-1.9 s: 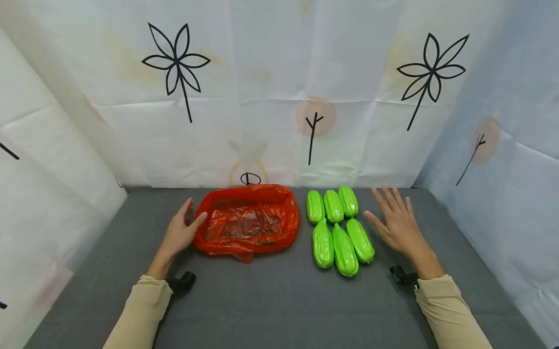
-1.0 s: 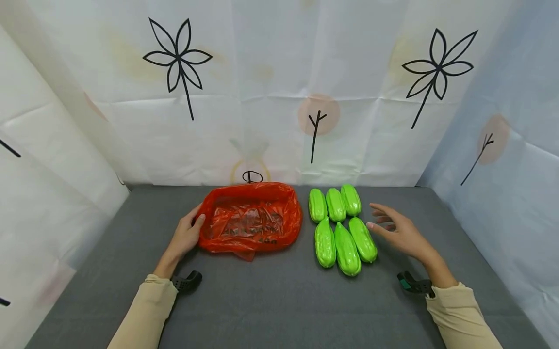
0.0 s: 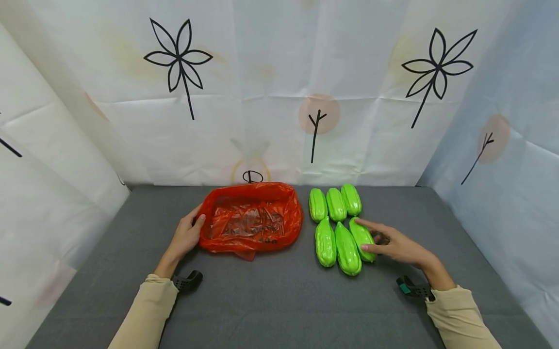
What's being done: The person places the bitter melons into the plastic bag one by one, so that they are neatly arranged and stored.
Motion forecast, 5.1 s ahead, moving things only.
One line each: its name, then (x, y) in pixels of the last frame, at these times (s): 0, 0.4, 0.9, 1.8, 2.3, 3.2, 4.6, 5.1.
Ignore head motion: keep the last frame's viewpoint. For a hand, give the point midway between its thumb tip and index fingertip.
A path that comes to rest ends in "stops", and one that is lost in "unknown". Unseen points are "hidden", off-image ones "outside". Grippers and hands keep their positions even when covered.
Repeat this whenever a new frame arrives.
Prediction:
green bitter melon: (363, 240) (364, 240) (366, 237) (360, 219) (345, 208) (285, 190) (226, 213) (226, 218)
right hand: (359, 236) (358, 236) (362, 232) (360, 213) (345, 203) (281, 181) (219, 207) (217, 210)

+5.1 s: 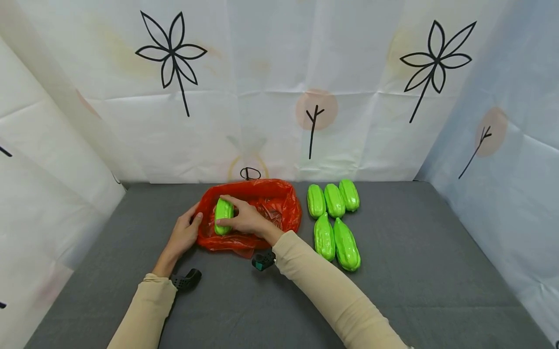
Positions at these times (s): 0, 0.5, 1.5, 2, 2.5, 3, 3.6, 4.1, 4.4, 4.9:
right hand: (215, 209) (211, 209) (235, 201) (258, 197) (287, 197) (319, 203) (344, 216) (342, 230) (340, 236) (339, 240)

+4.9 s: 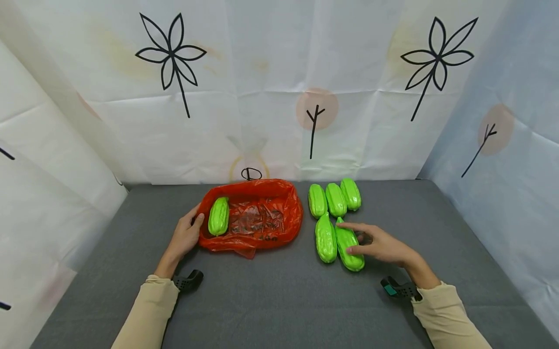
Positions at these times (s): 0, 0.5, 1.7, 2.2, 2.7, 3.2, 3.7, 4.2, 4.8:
green bitter melon: (350, 246) (352, 240) (303, 208) (278, 206) (260, 208) (241, 214) (236, 216) stops
right hand: (342, 240) (345, 231) (297, 199) (271, 196) (252, 199) (233, 206) (228, 208) (227, 208) (242, 201)

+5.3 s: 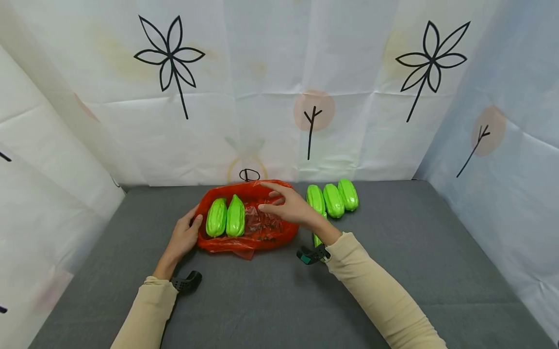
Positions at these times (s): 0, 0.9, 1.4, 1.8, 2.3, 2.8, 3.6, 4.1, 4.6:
green bitter melon: (319, 240) (319, 240) (319, 240) (319, 240) (319, 240) (324, 238) (324, 236) (322, 230) (311, 220)
right hand: (258, 195) (295, 197) (314, 203) (321, 214) (316, 227) (313, 234) (314, 230) (314, 223) (302, 212)

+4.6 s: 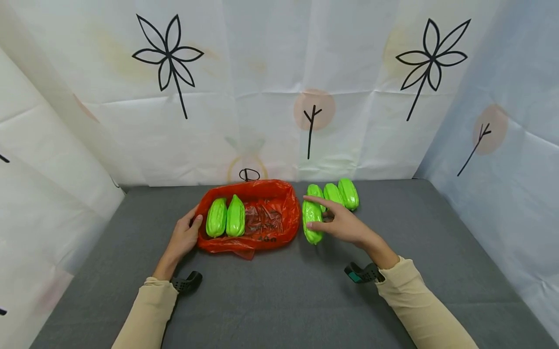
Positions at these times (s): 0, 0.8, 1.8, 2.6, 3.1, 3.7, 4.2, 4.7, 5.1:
green bitter melon: (312, 220) (281, 206) (258, 210) (254, 214) stops
right hand: (303, 212) (272, 198) (247, 205) (243, 208) (246, 206) (266, 199) (288, 201) (302, 195) (327, 184)

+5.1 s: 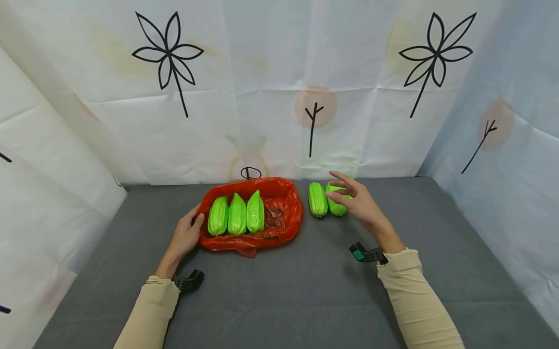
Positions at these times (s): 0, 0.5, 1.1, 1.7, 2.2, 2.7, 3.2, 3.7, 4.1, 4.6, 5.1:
green bitter melon: (351, 192) (351, 192) (351, 192) (351, 192) (351, 192) (355, 190) (355, 188) (346, 185) (332, 186) (306, 191) (285, 198)
right hand: (329, 183) (346, 178) (354, 175) (348, 182) (346, 183) (352, 181) (351, 178) (342, 176) (328, 177) (303, 181) (280, 189)

